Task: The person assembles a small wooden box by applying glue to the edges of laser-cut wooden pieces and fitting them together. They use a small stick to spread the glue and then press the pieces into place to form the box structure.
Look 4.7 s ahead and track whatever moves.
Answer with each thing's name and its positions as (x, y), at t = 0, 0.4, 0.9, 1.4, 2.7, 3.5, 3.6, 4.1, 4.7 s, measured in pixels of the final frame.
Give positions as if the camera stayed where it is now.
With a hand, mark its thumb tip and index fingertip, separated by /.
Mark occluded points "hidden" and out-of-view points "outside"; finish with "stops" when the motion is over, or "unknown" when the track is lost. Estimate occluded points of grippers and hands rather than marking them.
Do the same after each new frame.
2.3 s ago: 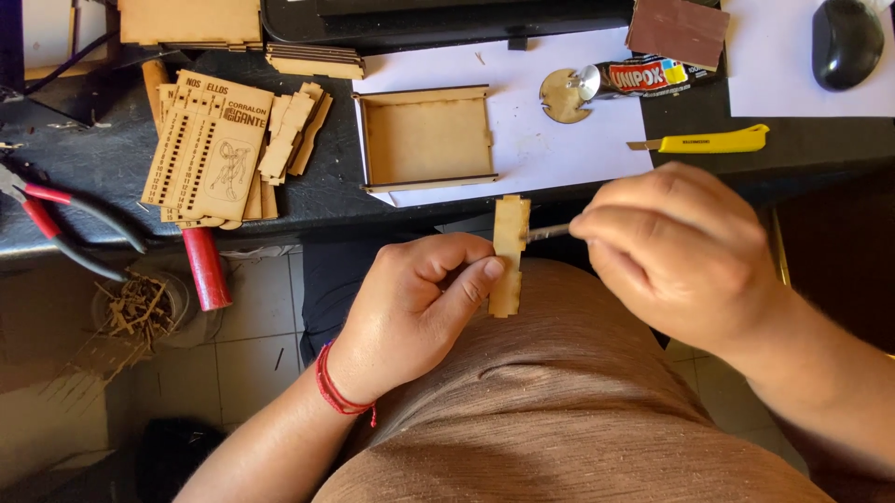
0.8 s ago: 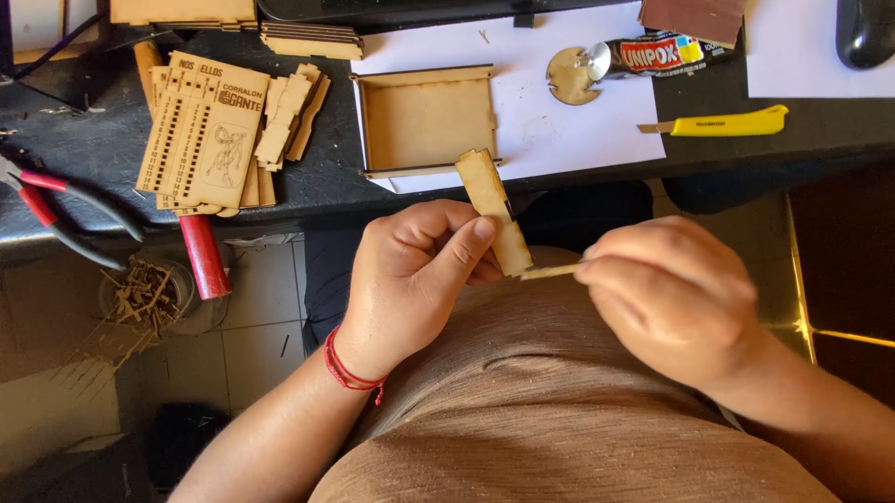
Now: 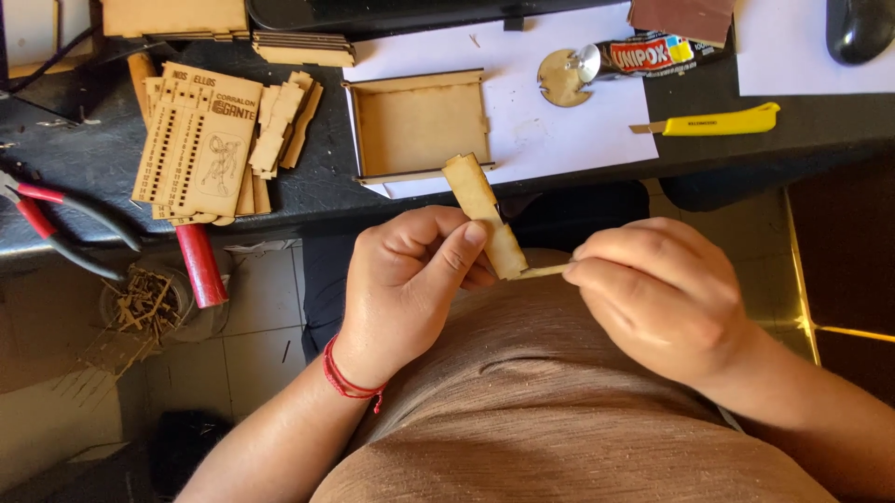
small notched wooden side piece: (484, 218) (491, 228) (508, 250) (513, 255) (508, 242) (458, 207) (443, 188) (513, 114) (520, 120)
thin wooden glue stick: (559, 270) (561, 253) (556, 198) (565, 195) (557, 292) (607, 112) (607, 101) (612, 93) hidden
left hand: (478, 227)/(488, 249) (485, 237)/(492, 269) (499, 258)/(498, 294) (505, 260)/(492, 301) (500, 250)/(500, 281) (453, 224)/(460, 225) (434, 203)/(439, 194) (480, 105)/(489, 100) (508, 62)/(509, 69)
right hand: (569, 259)/(569, 271) (578, 236)/(578, 240) (575, 173)/(580, 179) (584, 170)/(592, 184) (572, 291)/(571, 285) (623, 112)/(615, 111) (623, 107)/(606, 102) (618, 89)/(607, 83) (519, 110)/(553, 132)

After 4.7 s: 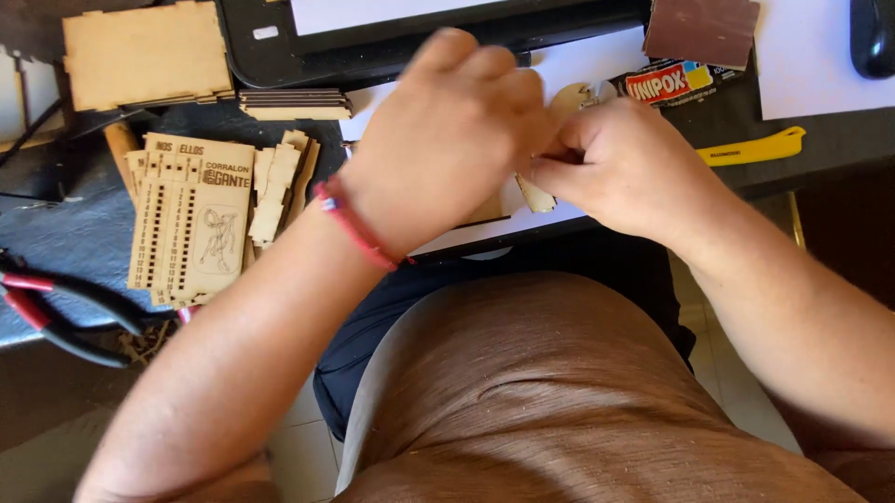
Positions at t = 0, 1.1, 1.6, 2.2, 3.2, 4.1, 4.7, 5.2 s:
small notched wooden side piece: (531, 184) (503, 166) (502, 171) (515, 165) hidden (508, 145) stops
shallow wooden box: (482, 207) (426, 176) (426, 181) (434, 177) (412, 177) (433, 174) stops
left hand: (517, 128)/(519, 139) (434, 231)/(408, 182) (435, 238)/(407, 176) (432, 231)/(372, 161) (391, 248)/(412, 211) (407, 235)/(428, 215) stops
right hand: (529, 169)/(567, 192) (494, 178)/(521, 201) (490, 180)/(526, 196) (494, 151)/(526, 177) (419, 157)/(406, 122) (380, 139)/(366, 150) stops

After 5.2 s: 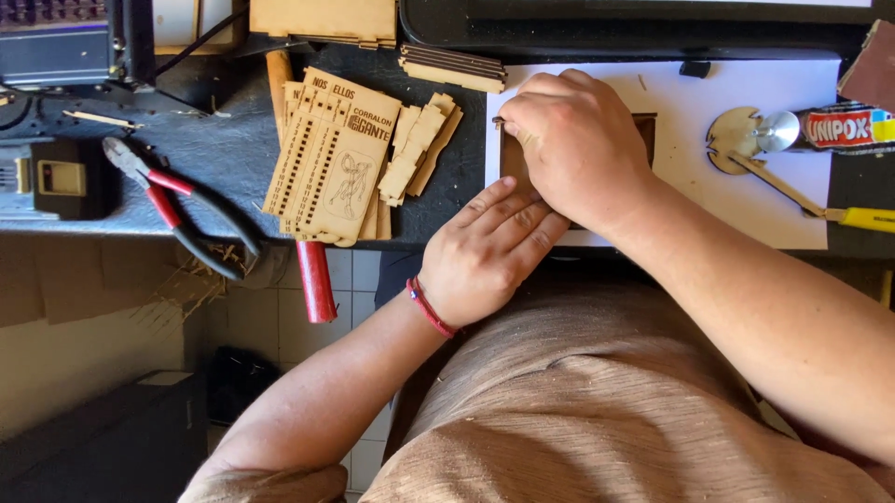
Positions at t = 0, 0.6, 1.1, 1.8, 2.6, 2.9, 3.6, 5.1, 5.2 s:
engraved wooden lid panel: (340, 156) (340, 156) (348, 163) (389, 201) (616, 277) (612, 247) (606, 179) (593, 178) (593, 176)
left hand: (543, 232)/(567, 217) (437, 299)/(433, 283) (286, 188)/(275, 193) (454, 298)/(453, 275) (566, 306)/(588, 307) (558, 292)/(567, 325) (509, 256)/(474, 228) (502, 229)/(491, 224) (505, 226)/(490, 215)
right hand: (531, 119)/(514, 133) (522, 125)/(496, 117) (581, 158)/(569, 116) (584, 301)/(591, 287) (622, 309)/(610, 304) (658, 263)/(642, 257) (673, 200)/(700, 108) (652, 209)/(677, 127) (654, 206)/(679, 126)

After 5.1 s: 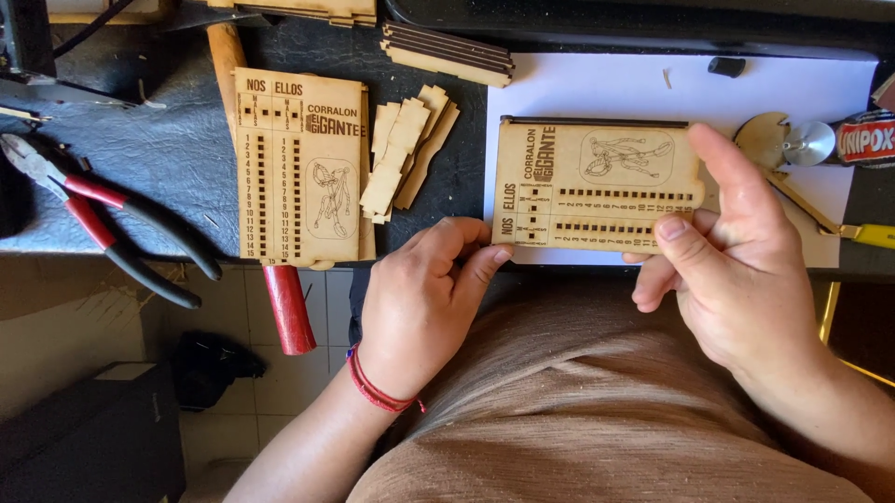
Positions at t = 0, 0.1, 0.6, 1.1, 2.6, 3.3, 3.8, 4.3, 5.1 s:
engraved wooden lid panel: (597, 186) (597, 183) (606, 179) (604, 176) (593, 174) (586, 174) (582, 172) (592, 176) (594, 169)
left hand: (498, 250)/(483, 241) (502, 249)/(483, 232) (568, 255)/(504, 72) (567, 253)/(498, 90) (510, 247)/(495, 235) (520, 308)/(514, 287) (499, 266)/(529, 242) (501, 272)/(523, 249) (499, 262)/(527, 242)
right hand: (663, 227)/(696, 133) (666, 225)/(699, 132) (673, 222)/(704, 120) (667, 214)/(696, 123) (575, 267)/(520, 152) (551, 237)/(505, 164) (550, 239)/(508, 163) (550, 239)/(514, 160) (554, 235)/(509, 155)

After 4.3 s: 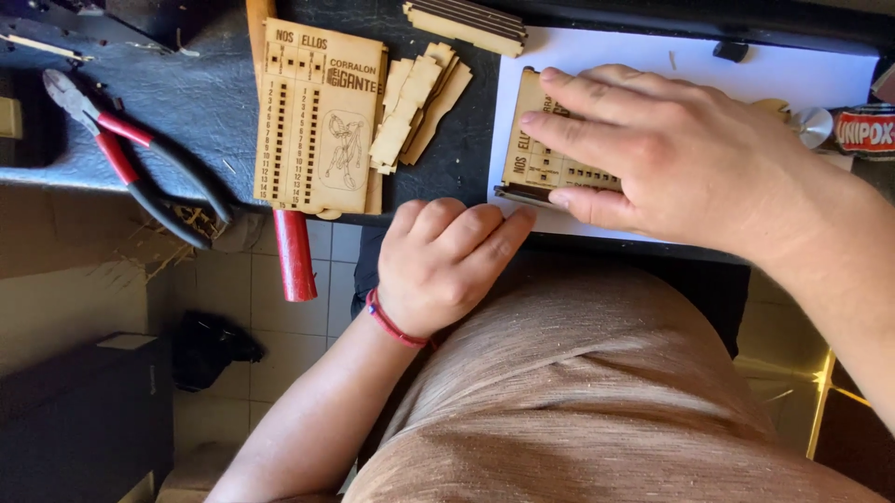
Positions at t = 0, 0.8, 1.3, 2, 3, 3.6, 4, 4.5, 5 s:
left hand: (510, 223)/(533, 204) (510, 211)/(537, 195) (509, 211)/(543, 175) (513, 212)/(512, 206) (517, 200)/(512, 199) (514, 200)/(477, 188) (517, 196)/(475, 197) (504, 195)/(475, 202) (513, 204)/(464, 212)
right hand: (559, 200)/(530, 120) (563, 197)/(525, 116) (560, 186)/(529, 106) (545, 202)/(523, 123) (542, 194)/(526, 122) (547, 194)/(529, 125) (544, 196)/(527, 130) (539, 203)/(526, 129) (533, 202)/(525, 137)

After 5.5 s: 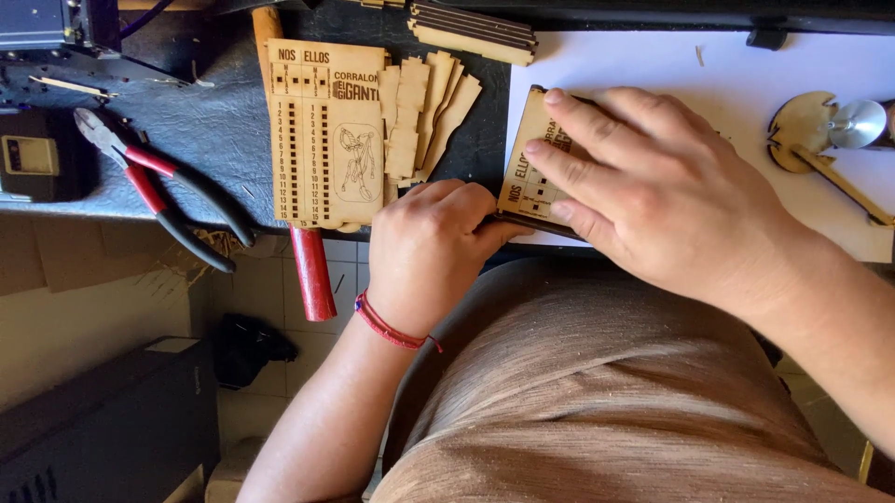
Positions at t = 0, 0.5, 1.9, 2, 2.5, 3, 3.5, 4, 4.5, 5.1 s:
shallow wooden box: (598, 168) (603, 171) (614, 171) (607, 171) (603, 177) (601, 175) (603, 173) (646, 218) (671, 114) (672, 112)
engraved wooden lid panel: (606, 163) (612, 167) (622, 166) (615, 166) (612, 172) (610, 170) (612, 168) (652, 171) hidden hidden
left hand: (526, 227)/(469, 230) (520, 222)/(477, 222) (550, 225)/(490, 221) (551, 226)/(483, 227) (547, 233)/(479, 215) (548, 225)/(510, 197) (546, 224)/(507, 181) (571, 202)/(543, 195) (538, 97)/(557, 89) (557, 84)/(587, 18)
right hand: (556, 209)/(533, 146) (543, 240)/(540, 124) (587, 166)/(573, 94) (587, 164)/(575, 96) (588, 171)/(574, 93) (586, 153)/(576, 81) (586, 148)/(577, 78) (598, 188)/(578, 100) (590, 167)/(589, 37) (612, 102)/(597, 48)

